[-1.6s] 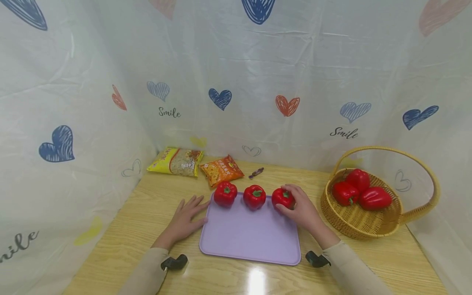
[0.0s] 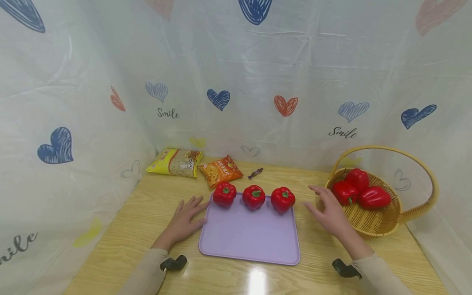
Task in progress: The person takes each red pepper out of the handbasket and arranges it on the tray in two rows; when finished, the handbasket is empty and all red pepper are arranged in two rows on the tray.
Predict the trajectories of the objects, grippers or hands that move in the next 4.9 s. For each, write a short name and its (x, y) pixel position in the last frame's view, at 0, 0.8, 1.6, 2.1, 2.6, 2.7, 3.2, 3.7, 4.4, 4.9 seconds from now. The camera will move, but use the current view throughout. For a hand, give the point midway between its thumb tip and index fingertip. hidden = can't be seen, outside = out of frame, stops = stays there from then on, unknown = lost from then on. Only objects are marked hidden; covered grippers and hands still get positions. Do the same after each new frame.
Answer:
right hand: (306, 197) (333, 195) (340, 191) (341, 193) (341, 195) stops

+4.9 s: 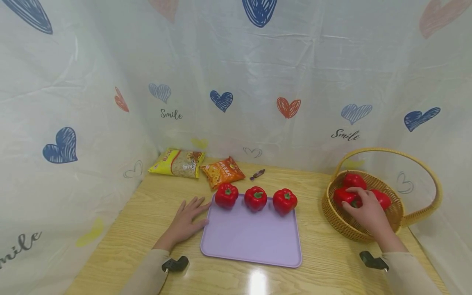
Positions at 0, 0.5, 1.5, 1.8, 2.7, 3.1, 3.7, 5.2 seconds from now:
red bell pepper: (345, 197) (348, 199) (350, 202) (350, 202) (345, 204) (338, 206) (321, 210) (274, 218)
right hand: (345, 200) (346, 200) (347, 198) (345, 199) (339, 200) (330, 203) (314, 209) (264, 219)

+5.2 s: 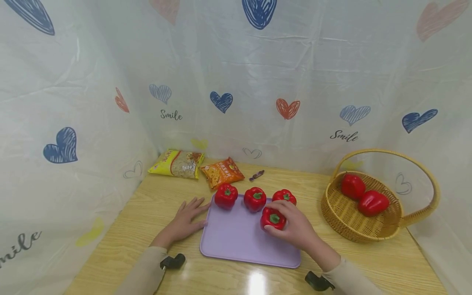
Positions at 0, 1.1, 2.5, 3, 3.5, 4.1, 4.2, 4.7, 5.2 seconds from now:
red bell pepper: (274, 219) (238, 219) (220, 221) stops
right hand: (263, 219) (227, 219) (210, 221) (211, 222) (216, 221) (233, 217) (236, 216) (253, 213) (269, 207)

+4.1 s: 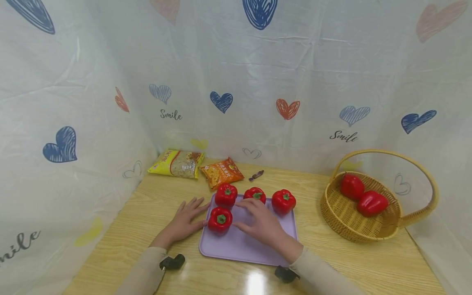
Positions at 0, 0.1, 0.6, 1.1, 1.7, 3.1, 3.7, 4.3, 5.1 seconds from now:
right hand: (232, 217) (236, 216) (253, 213) (269, 208) (289, 205) (350, 196) (363, 194) (374, 193) (368, 195)

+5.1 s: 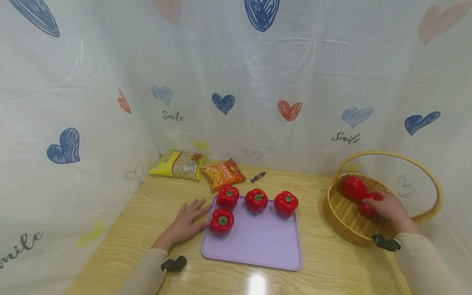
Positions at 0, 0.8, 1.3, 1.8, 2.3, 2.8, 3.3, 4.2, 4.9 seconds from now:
long red bell pepper: (372, 206) (370, 214) (370, 215) (370, 215) (368, 215) (365, 210) (365, 207) (361, 206) (356, 204)
right hand: (371, 197) (370, 204) (366, 206) (366, 207) (364, 208) (363, 205) (365, 200) (360, 203) (355, 203)

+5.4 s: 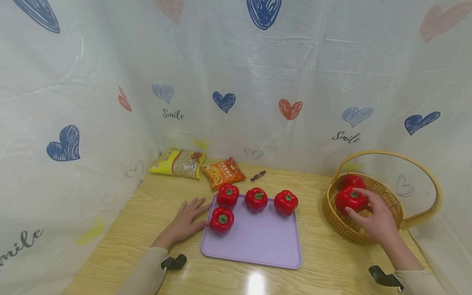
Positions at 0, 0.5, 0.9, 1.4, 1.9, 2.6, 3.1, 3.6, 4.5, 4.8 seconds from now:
long red bell pepper: (352, 200) (346, 200) (341, 201) (329, 207) (316, 211) (297, 214) (282, 217) (269, 218) (255, 220) (254, 220)
right hand: (351, 202) (346, 202) (340, 204) (328, 209) (317, 214) (297, 218) (281, 222) (266, 222) (252, 226) (252, 226)

